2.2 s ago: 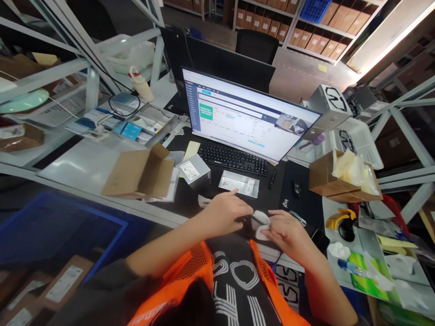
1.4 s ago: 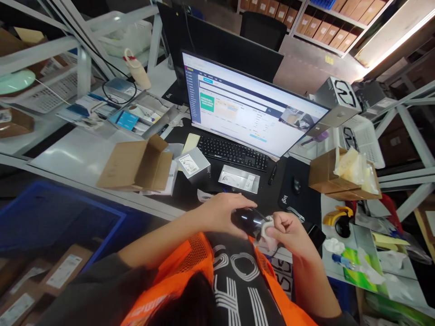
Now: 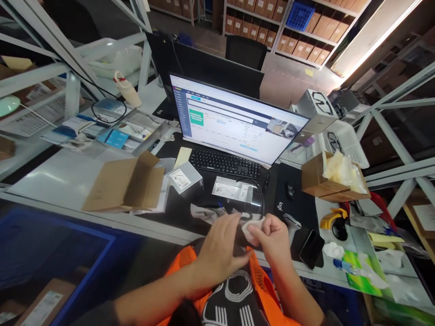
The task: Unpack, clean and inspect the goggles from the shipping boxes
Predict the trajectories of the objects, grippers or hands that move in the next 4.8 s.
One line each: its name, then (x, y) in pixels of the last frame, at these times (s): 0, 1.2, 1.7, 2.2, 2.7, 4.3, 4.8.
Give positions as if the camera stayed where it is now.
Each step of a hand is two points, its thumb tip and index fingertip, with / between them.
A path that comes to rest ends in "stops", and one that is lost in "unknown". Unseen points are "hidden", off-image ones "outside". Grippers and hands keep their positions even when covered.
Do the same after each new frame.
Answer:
black-framed goggles: (245, 222) (247, 219) (244, 207) (242, 205) (242, 206) (236, 242) (230, 244)
white cleaning wipe: (251, 230) (252, 229) (251, 219) (245, 218) (243, 219) hidden (238, 253)
left hand: (244, 244)/(242, 217) (243, 234)/(247, 229) (242, 228)/(241, 226) (238, 222)/(235, 226) (237, 221)/(235, 226) (221, 239)/(226, 244) (221, 242)/(223, 249)
right hand: (250, 226)/(269, 237) (251, 231)/(269, 249) (253, 216)/(266, 233) (246, 214)/(260, 230) (244, 214)/(257, 227) unknown

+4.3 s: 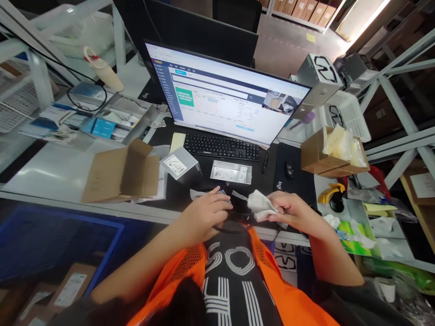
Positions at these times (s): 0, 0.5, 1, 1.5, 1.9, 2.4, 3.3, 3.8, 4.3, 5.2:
black-framed goggles: (235, 220) (229, 223) (234, 220) (234, 223) (233, 219) (235, 221) (242, 230) (244, 233) (241, 238) (246, 199)
white cleaning wipe: hidden (237, 230) (243, 229) (245, 231) (241, 226) (241, 231) (283, 203) (279, 210) (258, 251) (292, 195)
left hand: (220, 218)/(225, 223) (221, 222)/(223, 227) (225, 224)/(228, 231) (225, 222)/(228, 229) (226, 221)/(230, 227) (227, 220)/(230, 228) (229, 228)/(227, 232) (230, 231)/(229, 237) (228, 233)/(227, 241) (234, 209)/(236, 210)

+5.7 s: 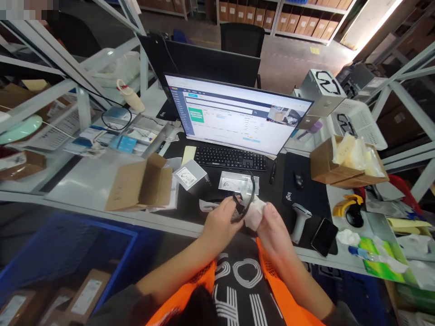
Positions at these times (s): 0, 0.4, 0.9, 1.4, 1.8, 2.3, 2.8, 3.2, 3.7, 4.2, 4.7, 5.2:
white cleaning wipe: (255, 214) (246, 218) (255, 204) (251, 203) (244, 205) (237, 214) (238, 209) (255, 205) (247, 224) (272, 213) (273, 210) (252, 220)
left hand: (238, 215)/(241, 203) (242, 220)/(242, 208) (240, 222)/(246, 211) (237, 220)/(242, 213) (235, 216)/(239, 209) (230, 217)/(237, 210) (230, 217)/(236, 210) (231, 221)/(239, 204) (237, 214)/(247, 209) (227, 212)/(229, 206) (233, 210)/(234, 201) (233, 213)/(235, 196)
right hand: (266, 206)/(266, 216) (241, 220)/(257, 230) (253, 194)/(268, 203) (250, 190)/(263, 196) (245, 194)/(260, 202) (239, 204)/(257, 211) (237, 201)/(253, 212) (252, 197)/(267, 206) (240, 223)/(257, 221) (276, 218)/(288, 218) (292, 211)/(282, 216) (258, 225)/(264, 231)

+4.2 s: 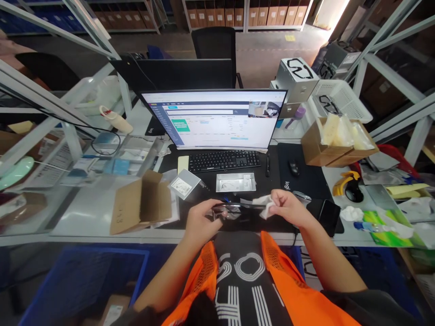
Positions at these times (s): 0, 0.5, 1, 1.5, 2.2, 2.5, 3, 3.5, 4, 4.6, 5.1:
black-framed goggles: (238, 210) (236, 203) (235, 206) (239, 203) (238, 202) (243, 202) (246, 197) (216, 191) (206, 195) (210, 193) (212, 196)
white cleaning wipe: (266, 206) (266, 203) (247, 216) (257, 218) (243, 215) (248, 213) (259, 199) (270, 199) stops
clear protective film strip: (246, 201) (246, 201) (246, 201) (246, 201) (246, 201) (247, 201) (248, 202) (249, 202) (253, 202) (257, 208) (258, 213)
left hand: (223, 213)/(224, 207) (228, 210)/(228, 201) (229, 213)/(228, 196) (231, 213)/(233, 197) (232, 217)/(232, 196) (233, 216)/(237, 196) (231, 212)/(237, 195) (219, 201)/(214, 189) (208, 204)/(202, 198) (213, 205)/(207, 199) (216, 207)/(209, 200)
right hand: (269, 210)/(281, 207) (282, 200)/(276, 207) (252, 220)/(260, 224) (260, 208)/(264, 200) (245, 218)/(250, 217) (249, 205)/(262, 214) (258, 188)/(267, 196) (264, 204)/(262, 202) (264, 206)/(262, 208) (256, 208)/(257, 211) (256, 214)/(257, 212)

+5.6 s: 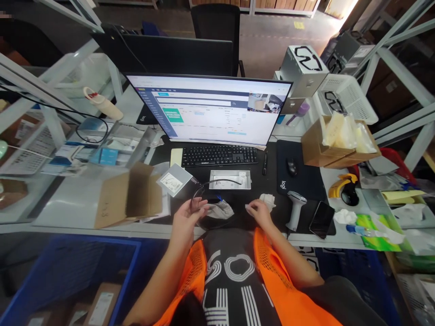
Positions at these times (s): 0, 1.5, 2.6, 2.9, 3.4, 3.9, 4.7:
black-framed goggles: (204, 195) (216, 205) (229, 205) (237, 210) (260, 202) (255, 202) (252, 205)
clear protective film strip: (250, 209) (245, 210) (229, 208) (236, 211) (260, 203) (255, 204) (252, 205)
crumpled clear plastic wrapper: (220, 211) (220, 211) (220, 211) (220, 211) (209, 210) stops
left hand: (206, 207)/(200, 199) (215, 203)/(211, 203) (223, 214)/(227, 201) (226, 218)/(235, 199) (222, 214)/(223, 214) (202, 224)/(205, 221) (201, 217)/(205, 201)
right hand: (246, 205)/(248, 209) (233, 231)/(227, 230) (240, 217)/(237, 192) (249, 213)/(247, 211) (276, 209)/(275, 207) (271, 209)/(270, 206) (262, 214)/(258, 211)

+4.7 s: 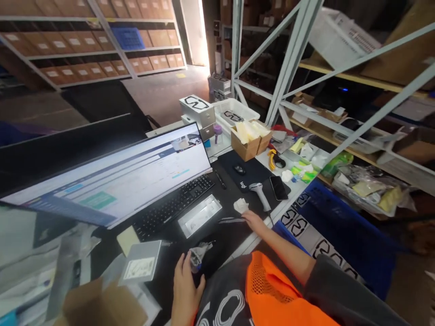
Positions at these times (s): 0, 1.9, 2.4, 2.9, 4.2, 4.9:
crumpled clear plastic wrapper: (198, 255) hidden hidden (235, 227) hidden hidden
flat translucent plastic bag: hidden hidden (319, 143) (262, 158) (203, 242) (184, 246)

